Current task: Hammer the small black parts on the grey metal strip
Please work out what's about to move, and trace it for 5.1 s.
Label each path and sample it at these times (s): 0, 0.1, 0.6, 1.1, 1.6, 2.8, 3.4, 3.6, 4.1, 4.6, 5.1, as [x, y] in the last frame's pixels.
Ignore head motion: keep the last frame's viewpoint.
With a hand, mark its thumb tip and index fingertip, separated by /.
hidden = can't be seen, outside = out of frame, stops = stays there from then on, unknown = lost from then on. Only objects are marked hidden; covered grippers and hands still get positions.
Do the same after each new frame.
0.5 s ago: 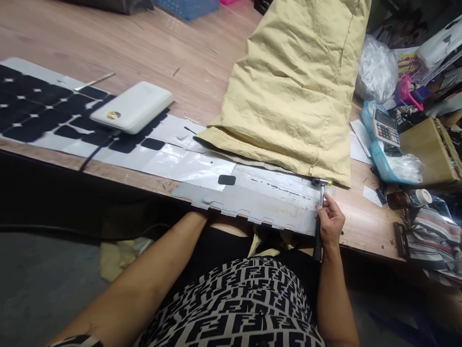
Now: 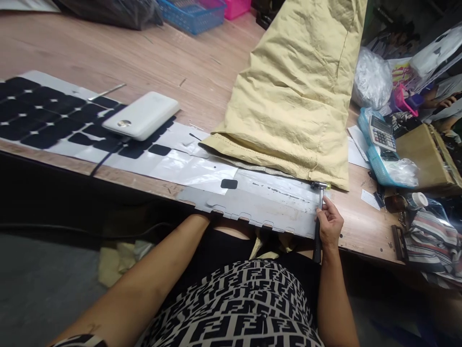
large yellow sack: [295, 94] [295, 94] [295, 94] [295, 94] [295, 94] [295, 94] [295, 93] [298, 88] [299, 82] [299, 82] [298, 88]

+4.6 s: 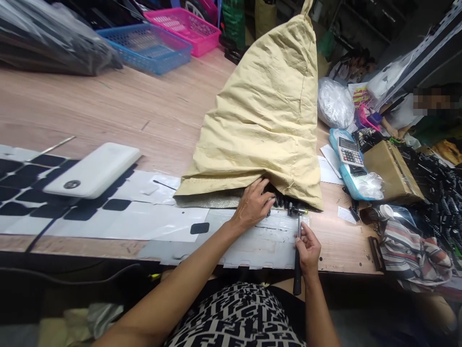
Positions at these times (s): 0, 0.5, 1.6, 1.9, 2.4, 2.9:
small hammer with black handle: [299, 241] [299, 241] [278, 245] [286, 244] [307, 239] [310, 239]
small black plastic part: hidden [267, 225] [264, 225] [268, 226] [268, 226] [261, 288]
left hand: [272, 200]/[273, 198] [267, 226]/[269, 222] [266, 229]/[268, 226] [266, 229]/[269, 226] [268, 229]/[268, 225] [255, 286]/[260, 286]
right hand: [298, 237]/[300, 223] [297, 238]/[300, 223] [277, 248]/[274, 230] [284, 244]/[281, 228] [304, 228]/[305, 222] [306, 231]/[306, 226]

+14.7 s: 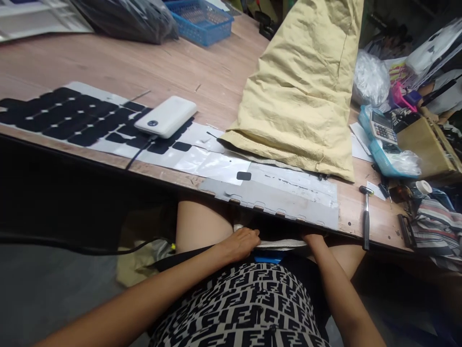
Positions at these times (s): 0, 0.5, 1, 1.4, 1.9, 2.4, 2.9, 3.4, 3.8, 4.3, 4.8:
small hammer with black handle: [367, 216] [367, 216] [366, 215] [365, 214] [365, 214] [365, 215] [319, 213] [318, 208] [342, 198] [356, 201] [361, 204]
small black plastic part: hidden hidden hidden [324, 175] [325, 173] [292, 186] [298, 187] [298, 187] [297, 187] [303, 205] hidden
left hand: [248, 247]/[254, 251] [260, 256]/[269, 255] [314, 185]/[314, 181] [325, 177]/[318, 172] [320, 174]/[318, 174] [293, 189]/[293, 184] [298, 190]/[298, 187] [298, 190]/[300, 186] [298, 190]/[297, 188] [299, 208]/[302, 210] [274, 232]/[279, 226]

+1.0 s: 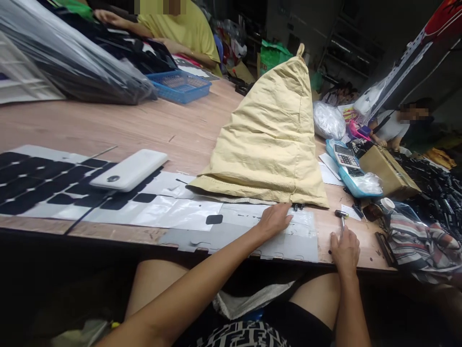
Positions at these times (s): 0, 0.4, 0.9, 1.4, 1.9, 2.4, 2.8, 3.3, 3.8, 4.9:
small hammer with black handle: [344, 236] [343, 235] [343, 235] [343, 236] [294, 245] [292, 240] [316, 224] [332, 223] [338, 225] [337, 224]
small black plastic part: hidden [299, 202] [299, 201] [268, 220] [273, 219] [273, 219] [273, 220] [277, 240] hidden hidden
left hand: [289, 215]/[289, 210] [300, 204]/[293, 201] [294, 203]/[293, 203] [268, 223]/[268, 218] [274, 223]/[274, 220] [274, 223]/[275, 219] [274, 223]/[273, 220] [272, 244]/[277, 245] [252, 277]/[259, 267] [301, 204]/[298, 193]
right hand: [337, 232]/[342, 224] [334, 233]/[337, 225] [334, 233]/[337, 226] [341, 241]/[344, 240] [295, 256]/[294, 238] [295, 254]/[290, 234] [316, 230]/[316, 220] [330, 222]/[331, 218] [336, 226]/[338, 219] [336, 224]/[336, 219]

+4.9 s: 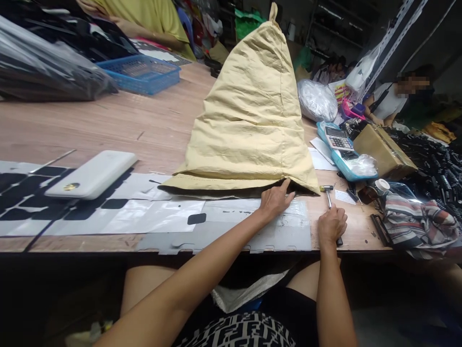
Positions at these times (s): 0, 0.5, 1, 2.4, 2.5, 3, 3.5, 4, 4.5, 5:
small hammer with black handle: [331, 210] [332, 210] hidden [311, 216] [321, 214] [326, 218] stops
small black plastic part: hidden [282, 206] [272, 211] [271, 209] [272, 211] [277, 260] hidden hidden hidden hidden
left hand: [292, 193]/[289, 182] [277, 210]/[276, 207] [267, 216]/[268, 212] [268, 214]/[270, 212] [268, 215]/[270, 213] [267, 260]/[271, 261] [254, 285]/[264, 270] [233, 188]/[234, 190] [250, 186]/[236, 189] [242, 171]/[242, 156]

